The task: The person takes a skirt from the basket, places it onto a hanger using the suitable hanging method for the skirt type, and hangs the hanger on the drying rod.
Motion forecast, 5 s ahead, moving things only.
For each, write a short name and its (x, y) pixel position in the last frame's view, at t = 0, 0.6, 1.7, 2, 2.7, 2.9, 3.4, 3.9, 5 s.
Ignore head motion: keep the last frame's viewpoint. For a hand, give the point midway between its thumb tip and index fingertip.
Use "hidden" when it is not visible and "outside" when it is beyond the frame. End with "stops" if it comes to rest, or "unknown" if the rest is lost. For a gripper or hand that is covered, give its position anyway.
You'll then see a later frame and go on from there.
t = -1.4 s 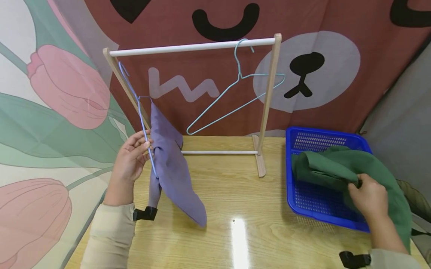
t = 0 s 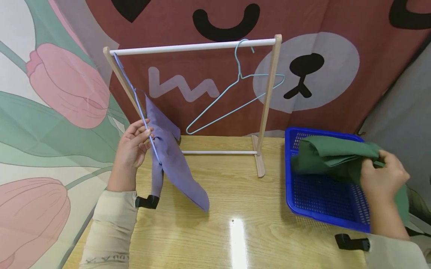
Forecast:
green skirt: (343, 157) (329, 160) (313, 171) (307, 172) (286, 180) (280, 184) (274, 188) (273, 189) (279, 189)
purple skirt on a blue hanger: (166, 149) (165, 146) (163, 140) (162, 138) (165, 140) stops
left hand: (150, 125) (150, 122) (147, 112) (146, 110) (152, 113) (152, 114) (151, 117) (148, 121) (186, 155)
right hand: (380, 155) (365, 150) (351, 146) (345, 148) (310, 159) (299, 161) (283, 166) (275, 172) (265, 181)

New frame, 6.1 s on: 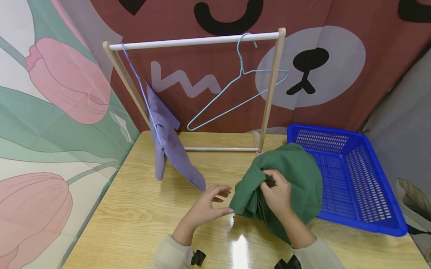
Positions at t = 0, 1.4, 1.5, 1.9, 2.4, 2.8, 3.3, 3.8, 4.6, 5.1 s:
green skirt: (281, 185) (277, 186) (276, 187) (274, 189) (273, 189) (271, 189) (269, 187) (261, 188) (257, 198) (258, 199)
left hand: (234, 199) (230, 197) (230, 197) (227, 197) (222, 194) (220, 195) (216, 199) (213, 204) (212, 220) (222, 208)
right hand: (264, 176) (266, 193) (271, 194) (292, 203) (297, 220) (298, 222) (300, 198) (308, 176) (288, 152) (275, 156)

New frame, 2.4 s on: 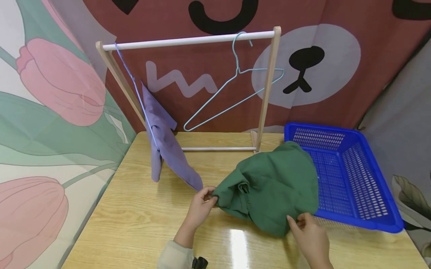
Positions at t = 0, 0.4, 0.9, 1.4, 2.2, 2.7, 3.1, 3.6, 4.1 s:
green skirt: (271, 188) (269, 189) (266, 186) (258, 187) (256, 197) (256, 198) (256, 200) (256, 203) (257, 198)
left hand: (220, 195) (217, 195) (214, 200) (211, 205) (210, 221) (220, 208) (231, 195) (245, 182) (238, 179)
right hand: (295, 219) (296, 221) (297, 197) (305, 175) (285, 151) (272, 155) (269, 157) (265, 162) (278, 165)

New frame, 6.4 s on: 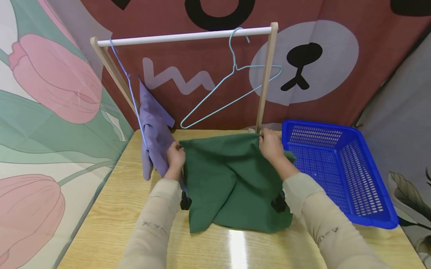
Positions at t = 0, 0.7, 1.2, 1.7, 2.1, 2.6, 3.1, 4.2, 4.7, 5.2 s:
green skirt: (236, 183) (233, 189) (233, 189) (233, 189) (232, 189) (234, 188) (234, 191) (235, 194) (233, 194) (231, 193)
left hand: (182, 148) (187, 157) (188, 170) (189, 190) (199, 211) (201, 212) (186, 202) (181, 208) (206, 191) (205, 160)
right hand: (263, 138) (258, 162) (258, 183) (278, 214) (272, 223) (270, 220) (289, 213) (295, 222) (260, 199) (257, 173)

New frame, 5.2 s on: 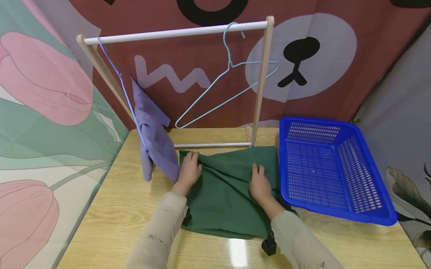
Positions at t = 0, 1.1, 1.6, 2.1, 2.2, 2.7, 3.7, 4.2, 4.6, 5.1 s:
green skirt: (229, 193) (232, 187) (230, 187) (231, 187) (231, 187) (232, 189) (233, 188) (235, 194) (237, 199) (237, 197)
left hand: (202, 159) (198, 146) (205, 154) (203, 178) (197, 188) (176, 207) (175, 213) (176, 219) (178, 225) (190, 197)
right hand: (255, 172) (255, 142) (245, 153) (249, 183) (256, 197) (293, 224) (296, 221) (304, 237) (307, 247) (260, 227)

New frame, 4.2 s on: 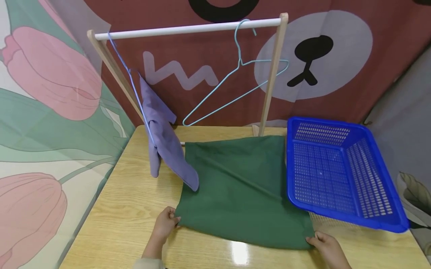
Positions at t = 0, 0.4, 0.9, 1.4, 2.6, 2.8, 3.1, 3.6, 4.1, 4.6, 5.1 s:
light turquoise wire hanger: (237, 83) (237, 83) (237, 83) (237, 83) (246, 84) (247, 87) (248, 91) (246, 86) (234, 83) (222, 85) (212, 122)
left hand: (181, 217) (183, 223) (196, 196) (193, 156) (210, 114) (215, 117) (223, 118) (221, 114) (212, 117) (205, 131) (198, 168)
right hand: (311, 240) (314, 250) (266, 229) (242, 226) (211, 220) (209, 222) (210, 223) (212, 217) (215, 202) (218, 201) (220, 202)

